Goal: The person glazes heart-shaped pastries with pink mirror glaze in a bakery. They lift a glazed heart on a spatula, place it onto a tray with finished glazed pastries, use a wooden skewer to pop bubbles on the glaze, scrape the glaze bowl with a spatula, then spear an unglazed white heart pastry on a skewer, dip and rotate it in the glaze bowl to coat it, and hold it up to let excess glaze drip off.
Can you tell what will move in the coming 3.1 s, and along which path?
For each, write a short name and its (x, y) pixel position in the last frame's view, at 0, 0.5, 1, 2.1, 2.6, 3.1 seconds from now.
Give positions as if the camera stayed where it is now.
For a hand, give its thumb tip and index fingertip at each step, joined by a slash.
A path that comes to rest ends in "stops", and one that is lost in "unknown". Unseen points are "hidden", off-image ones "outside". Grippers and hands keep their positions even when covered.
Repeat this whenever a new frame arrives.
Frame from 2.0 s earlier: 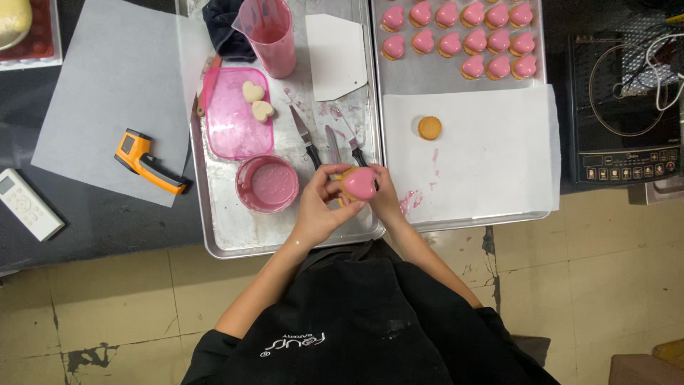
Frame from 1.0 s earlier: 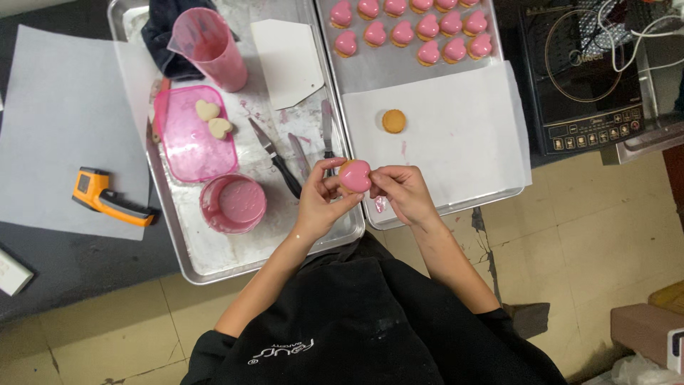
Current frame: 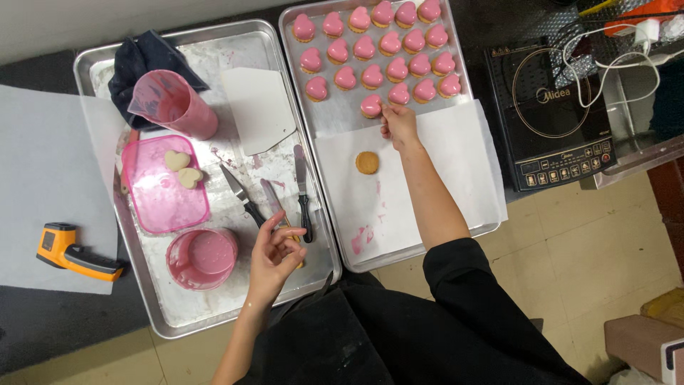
wooden skewer: hidden hidden hidden (37, 179) (18, 154) (75, 168)
dark navy cloth: (144, 66) (144, 66) (144, 66) (144, 66) (130, 70) (129, 63)
left hand: (304, 251)/(285, 213) (278, 278)/(274, 256) (124, 324)/(123, 310) (7, 137)/outside outside (23, 83)/(9, 71)
right hand: (375, 88)/(372, 100) (310, 163)/(310, 162) (255, 249)/(266, 247) (45, 195)/(45, 184) (5, 156)/(10, 147) (82, 171)/(83, 168)

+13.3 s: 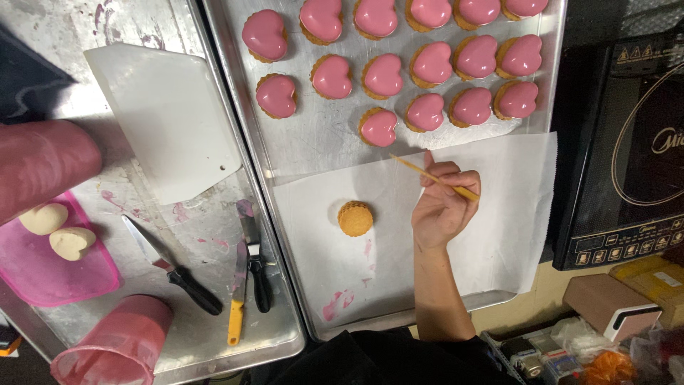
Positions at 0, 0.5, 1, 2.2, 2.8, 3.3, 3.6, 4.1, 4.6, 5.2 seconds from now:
black-handled offset spatula: (254, 255) (254, 255) (254, 255) (254, 255) (254, 255) (254, 255) (254, 255) (254, 255) (259, 262) outside
wooden skewer: (433, 178) (441, 196) (433, 242) outside stops
round bowl of pink glaze: (112, 348) (112, 348) (112, 348) (112, 348) (108, 376) outside outside outside outside outside
right hand: (447, 189)/(447, 182) (453, 205)/(448, 200) (435, 261)/(442, 260) outside outside outside outside outside outside unknown

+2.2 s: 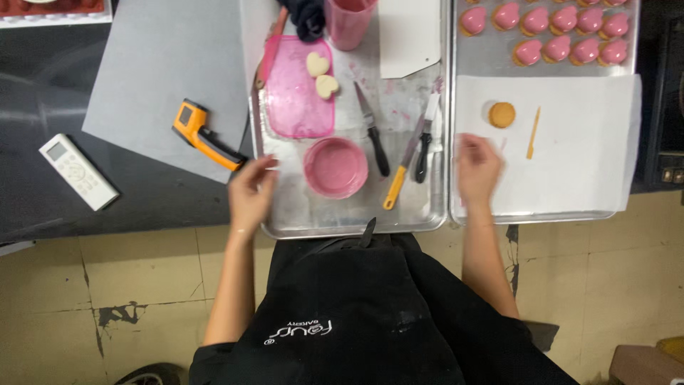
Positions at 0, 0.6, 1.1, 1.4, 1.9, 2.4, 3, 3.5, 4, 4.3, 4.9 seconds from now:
black-handled offset spatula: (426, 135) (426, 135) (426, 135) (426, 135) (426, 135) (425, 134) (561, 202) (410, 264) (416, 255) (440, 275) (450, 279)
round bowl of pink glaze: (336, 168) (337, 170) (343, 179) (341, 167) (292, 194) (283, 186) (314, 161) (342, 187) (347, 190) (348, 189) (346, 196)
left hand: (274, 172)/(273, 157) (325, 198)/(297, 148) (332, 206)/(305, 157) (317, 210)/(296, 149) (253, 179)/(281, 152) (236, 176)/(272, 162) (247, 147)/(290, 130) (260, 164)/(325, 142) (265, 168)/(325, 137) (265, 167)/(323, 134) (267, 177)/(323, 142)
right hand: (459, 146)/(458, 138) (325, 191)/(341, 152) (332, 196)/(349, 158) (327, 202)/(352, 155) (302, 225)/(308, 171) (405, 172)/(422, 155) (637, 273)/(615, 235) (388, 333)/(400, 307) (409, 317)/(416, 290) (450, 340)/(449, 303) (470, 326)/(464, 302)

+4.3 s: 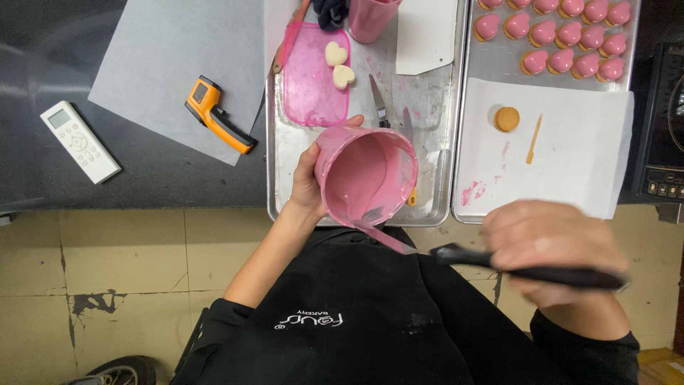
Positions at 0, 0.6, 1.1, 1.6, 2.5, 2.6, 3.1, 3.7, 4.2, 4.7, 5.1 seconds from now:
black-handled offset spatula: (454, 255) (463, 263) (457, 267) (455, 268) (427, 248) (426, 256) (424, 242) (437, 203) (385, 248) (386, 240) (432, 245)
round bowl of pink glaze: (367, 176) (365, 184) (361, 184) (360, 183) (362, 180) (362, 181) (361, 180) (362, 170) (356, 176) (352, 184) (350, 180)
left hand: (311, 144)/(358, 120) (312, 153)/(359, 127) (308, 155)/(353, 128) (307, 154)/(352, 127) (311, 153)/(353, 124) (312, 154)/(353, 124) (311, 155)/(349, 123) (309, 149)/(350, 138) (302, 153)/(349, 137) (297, 156)/(342, 123) (295, 154)/(340, 121)
right hand: (501, 279)/(497, 253) (506, 277)/(501, 259) (496, 291)/(492, 270) (500, 279)/(498, 267) (440, 278)/(450, 259) (438, 290)/(447, 269) (453, 272)/(458, 256) (471, 227)/(479, 210) (412, 271)/(420, 251) (416, 267)/(423, 248) (491, 272)/(478, 255)

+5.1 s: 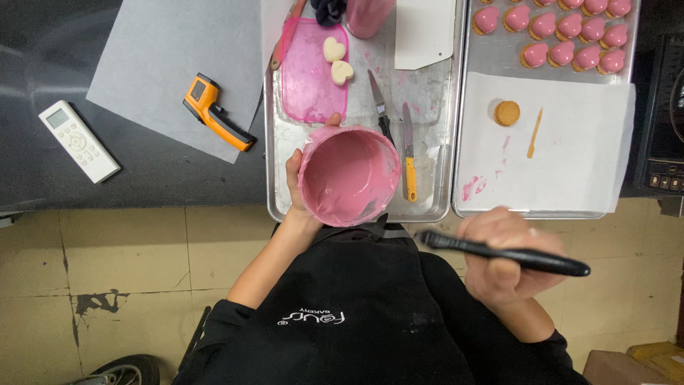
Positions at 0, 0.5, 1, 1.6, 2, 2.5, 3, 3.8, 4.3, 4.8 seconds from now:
black-handled offset spatula: (433, 240) (398, 254) (381, 235) (377, 229) (433, 236) (386, 246) (371, 222) (369, 220) (403, 203) (431, 226)
right hand: (493, 266)/(480, 249) (446, 264)/(450, 258) (414, 259)/(421, 243) (407, 253)/(414, 237) (496, 259)/(486, 244) (428, 267)/(428, 252) (397, 252)/(404, 237) (396, 251)/(403, 231) (448, 230)/(445, 216) (493, 249)/(478, 230)

